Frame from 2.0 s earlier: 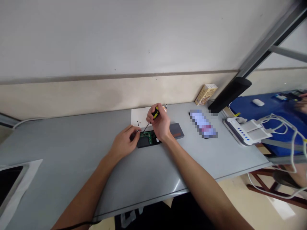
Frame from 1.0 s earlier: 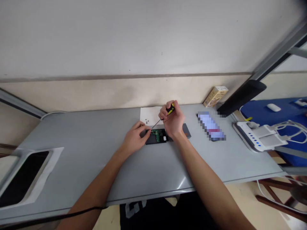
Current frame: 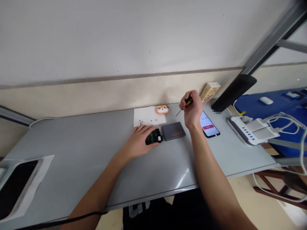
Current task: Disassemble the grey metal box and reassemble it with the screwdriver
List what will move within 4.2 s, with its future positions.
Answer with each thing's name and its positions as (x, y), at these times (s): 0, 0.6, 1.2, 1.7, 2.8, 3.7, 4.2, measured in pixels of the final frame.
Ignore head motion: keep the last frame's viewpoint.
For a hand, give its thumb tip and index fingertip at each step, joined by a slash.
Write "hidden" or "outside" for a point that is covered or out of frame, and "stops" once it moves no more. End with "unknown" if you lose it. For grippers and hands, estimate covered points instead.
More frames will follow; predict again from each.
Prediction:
black and yellow screwdriver: (185, 105) (182, 119) (178, 121) (175, 121) hidden hidden (177, 112)
green circuit board: (154, 136) (154, 132) (163, 152) stops
left hand: (157, 142)/(159, 129) (156, 138)/(154, 123) (160, 145)/(160, 140) (138, 133)/(140, 135) (133, 125)/(137, 125) (134, 126)/(138, 124) (145, 135)/(147, 128)
right hand: (196, 88)/(188, 100) (176, 124)/(176, 119) (171, 125)/(176, 126) (169, 124)/(174, 126) (163, 114)/(163, 119) (165, 115)/(166, 121) (167, 114)/(168, 114)

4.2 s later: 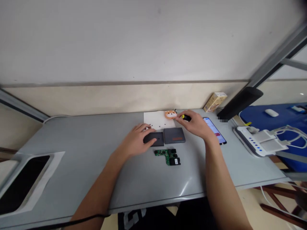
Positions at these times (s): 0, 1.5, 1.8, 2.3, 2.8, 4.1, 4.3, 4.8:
black and yellow screwdriver: (186, 118) (172, 117) (176, 116) (180, 114) (188, 112) (181, 141) (181, 160) (178, 161)
left hand: (154, 138)/(156, 131) (143, 128)/(146, 127) (155, 126)/(156, 123) (163, 123)/(162, 123) (162, 126)/(163, 124) (141, 130)/(144, 130) (140, 130)/(141, 133) (145, 135)/(144, 131)
right hand: (177, 119)/(177, 118) (176, 109)/(173, 116) (182, 107)/(177, 114) (188, 105)/(182, 112) (196, 103)/(189, 111) (176, 140)/(172, 139) (174, 165)/(171, 155) (173, 167)/(169, 155)

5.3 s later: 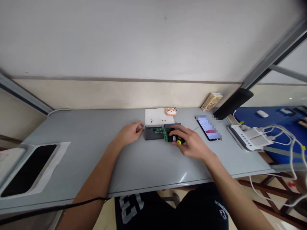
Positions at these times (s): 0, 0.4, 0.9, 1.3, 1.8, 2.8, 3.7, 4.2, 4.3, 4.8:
black and yellow screwdriver: (181, 141) (172, 127) (171, 132) (169, 133) (170, 133) (180, 117) (181, 118) (178, 121) stops
green circuit board: (166, 134) (159, 123) (162, 131) (158, 130) (158, 130) (160, 134) stops
left hand: (144, 129)/(144, 129) (143, 130)/(143, 131) (144, 130)/(144, 131) (144, 130)/(145, 130) (145, 131)/(147, 130) (161, 139)/(163, 127) (161, 139)/(162, 127) (158, 128)/(158, 129) (157, 128)/(157, 129) (159, 130)/(159, 131)
right hand: (174, 141)/(168, 135) (166, 128)/(162, 123) (168, 135)/(165, 131) (163, 135)/(160, 130) (163, 135)/(160, 130) (183, 110)/(179, 117) (193, 109)/(182, 116) (184, 111)/(177, 119) (184, 110)/(178, 119) (183, 110)/(180, 116)

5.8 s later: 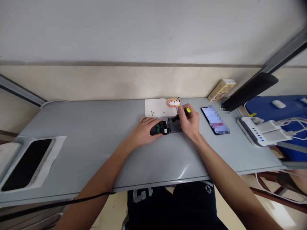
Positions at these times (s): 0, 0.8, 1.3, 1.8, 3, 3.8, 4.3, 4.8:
black and yellow screwdriver: (177, 118) (176, 109) (178, 109) (179, 109) (176, 109) (181, 110) (181, 109) (178, 113)
left hand: (162, 134)/(164, 121) (162, 133)/(163, 128) stops
right hand: (179, 108)/(179, 113) (172, 102)/(174, 109) (176, 102)/(177, 108) (179, 99)/(177, 107) (184, 95)/(175, 100) (180, 99)/(180, 105) stops

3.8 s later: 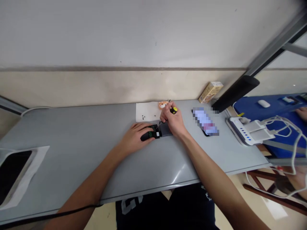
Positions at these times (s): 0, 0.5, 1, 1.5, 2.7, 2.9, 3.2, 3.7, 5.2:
black and yellow screwdriver: (169, 114) (169, 114) (166, 118) (168, 108) (161, 112) (161, 113) (158, 115) (156, 117) (146, 113)
left hand: (154, 137)/(155, 131) (154, 137)/(155, 131) (152, 137)/(155, 133) (146, 130)/(150, 128) (142, 124)/(143, 124) (143, 126)/(144, 125) (136, 123)/(140, 125) (140, 127)/(142, 130) (140, 127)/(142, 130)
right hand: (168, 104)/(169, 109) (166, 105)/(167, 110) (166, 105)/(168, 110) (171, 103)/(171, 104) (167, 103)/(164, 109) (165, 104)/(163, 108) (161, 107)/(161, 111) (159, 109)/(159, 112) (142, 105)/(147, 109)

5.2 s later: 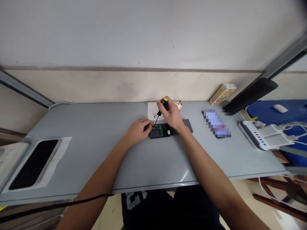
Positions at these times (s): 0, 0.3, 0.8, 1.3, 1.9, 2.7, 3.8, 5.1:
right hand: (158, 103)/(161, 107) (159, 106)/(160, 110) (161, 102)/(159, 104) (168, 98)/(160, 104) (168, 99)/(165, 103) (173, 95)/(162, 100) (172, 97)/(164, 103) (166, 101)/(167, 107)

